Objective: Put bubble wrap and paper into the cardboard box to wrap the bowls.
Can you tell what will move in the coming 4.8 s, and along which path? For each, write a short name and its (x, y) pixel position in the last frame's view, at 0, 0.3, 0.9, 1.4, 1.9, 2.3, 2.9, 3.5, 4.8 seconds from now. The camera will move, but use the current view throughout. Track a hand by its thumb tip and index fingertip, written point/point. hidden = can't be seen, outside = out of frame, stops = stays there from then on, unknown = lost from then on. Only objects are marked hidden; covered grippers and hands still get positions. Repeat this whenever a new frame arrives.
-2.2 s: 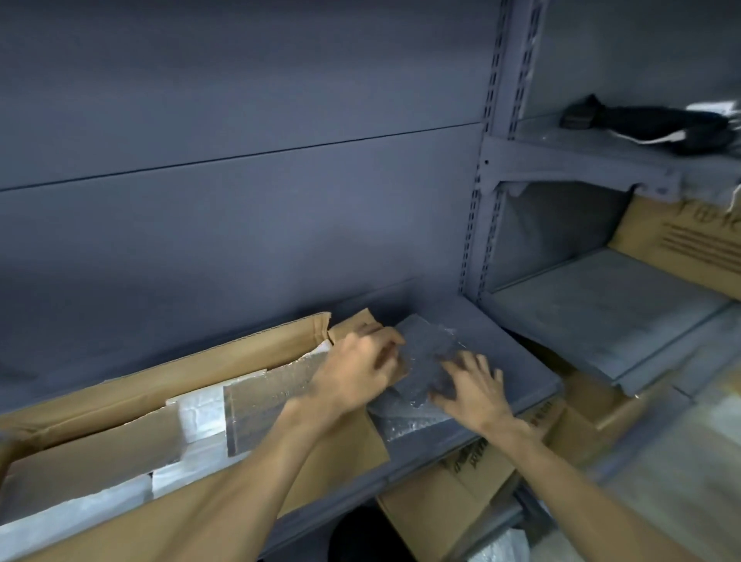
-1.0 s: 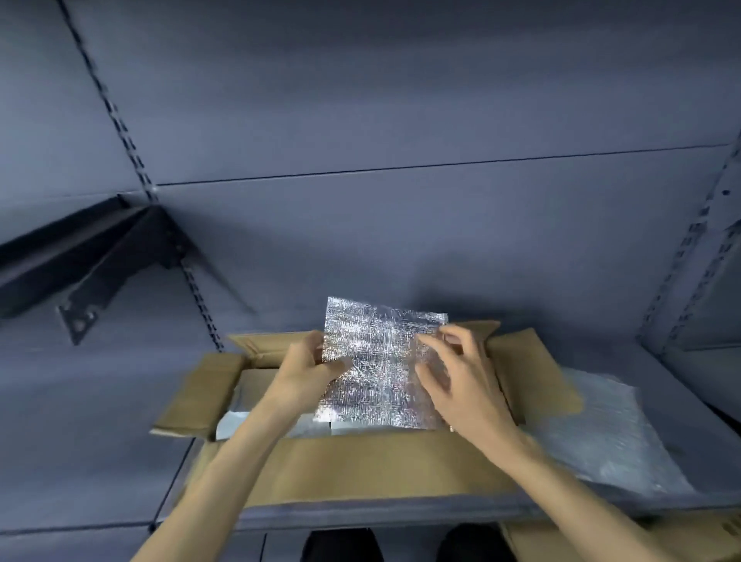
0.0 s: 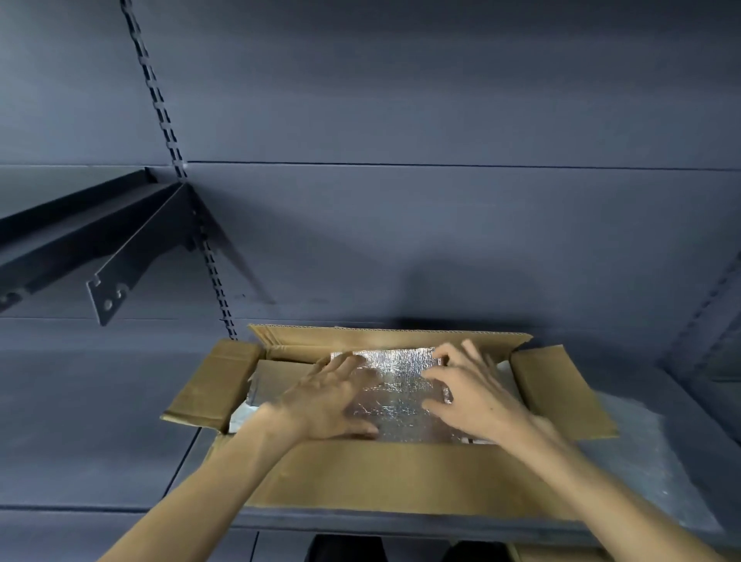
silver foil wrapping sheet: (399, 395) (400, 399) (394, 410) (398, 408) stops
clear bubble wrap sheet: (648, 458) (648, 458) (648, 458) (648, 458) (648, 458) (648, 458) (711, 484) (670, 467) outside
left hand: (378, 426)/(380, 372) (374, 433)/(383, 370) (370, 442)/(380, 361) (364, 437)/(373, 358) (460, 366)/(446, 356) (593, 388)/(586, 384) (633, 415)/(629, 387) (618, 427)/(618, 401) (601, 358)/(600, 353)
right hand: (418, 404)/(417, 372) (434, 440)/(405, 366) (433, 450)/(406, 362) (445, 446)/(424, 359) (616, 354)/(614, 350) (632, 506)/(632, 461) (689, 447)/(682, 451) (653, 496)/(637, 475) (732, 407)/(707, 387)

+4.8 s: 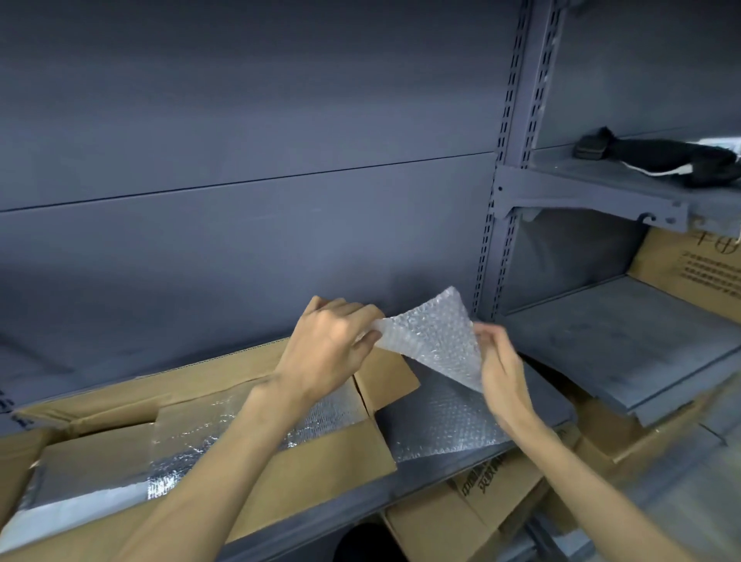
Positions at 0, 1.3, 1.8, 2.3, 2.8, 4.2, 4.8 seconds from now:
clear bubble wrap sheet: (438, 369) (209, 418) (199, 424) (213, 428) (196, 434) (240, 413) (240, 413)
left hand: (375, 330)/(374, 327) (105, 506)/(126, 485) (148, 455)/(162, 417) (157, 495)/(170, 415) (125, 470)/(140, 415) (92, 526)/(119, 432) (143, 450)/(139, 419)
right hand: (478, 337)/(461, 328) (277, 424)/(263, 408) (278, 388)/(270, 376) (312, 426)/(276, 378) (212, 426)/(206, 392) (205, 472)/(162, 403) (197, 477)/(165, 404)

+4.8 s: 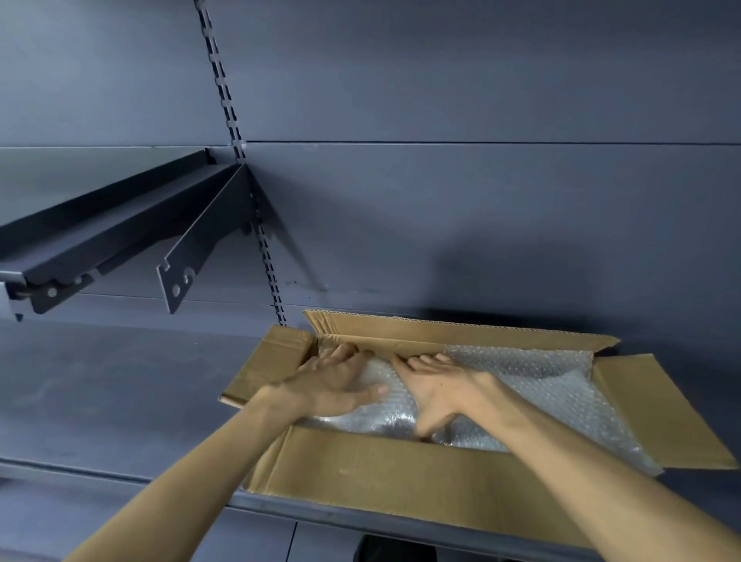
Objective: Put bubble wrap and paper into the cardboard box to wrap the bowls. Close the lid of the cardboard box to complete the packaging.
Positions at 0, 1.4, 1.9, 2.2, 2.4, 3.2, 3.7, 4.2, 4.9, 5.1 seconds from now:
clear bubble wrap sheet: (475, 394) (445, 411) (438, 414) (443, 411) (442, 408) (435, 407) (446, 408) stops
left hand: (386, 389)/(373, 355) (493, 456)/(504, 367) unknown
right hand: (415, 433)/(391, 350) (559, 459)/(529, 379) (566, 464)/(532, 393) (592, 461)/(533, 377) (593, 463)/(521, 379) (580, 457)/(527, 378) (650, 380)/(649, 339) (629, 375)/(591, 381) (560, 368)/(554, 320) (529, 348)/(523, 301)

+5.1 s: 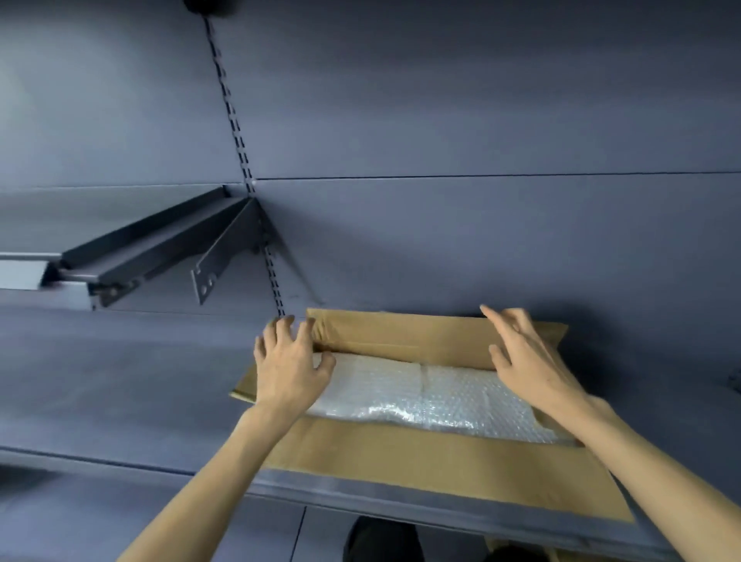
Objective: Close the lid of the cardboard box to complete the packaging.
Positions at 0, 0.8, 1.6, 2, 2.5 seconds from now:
long brown cardboard box: (423, 408) (431, 412) (431, 425) (426, 420) (425, 412)
left hand: (327, 355)/(308, 323) (335, 382)/(339, 375) (349, 381)/(348, 364) (359, 357)/(355, 357) (372, 374)/(367, 358)
right hand: (493, 345)/(487, 306) (520, 339)/(494, 303) (492, 502)/(481, 375) (500, 437)/(488, 342) (478, 383)/(476, 356)

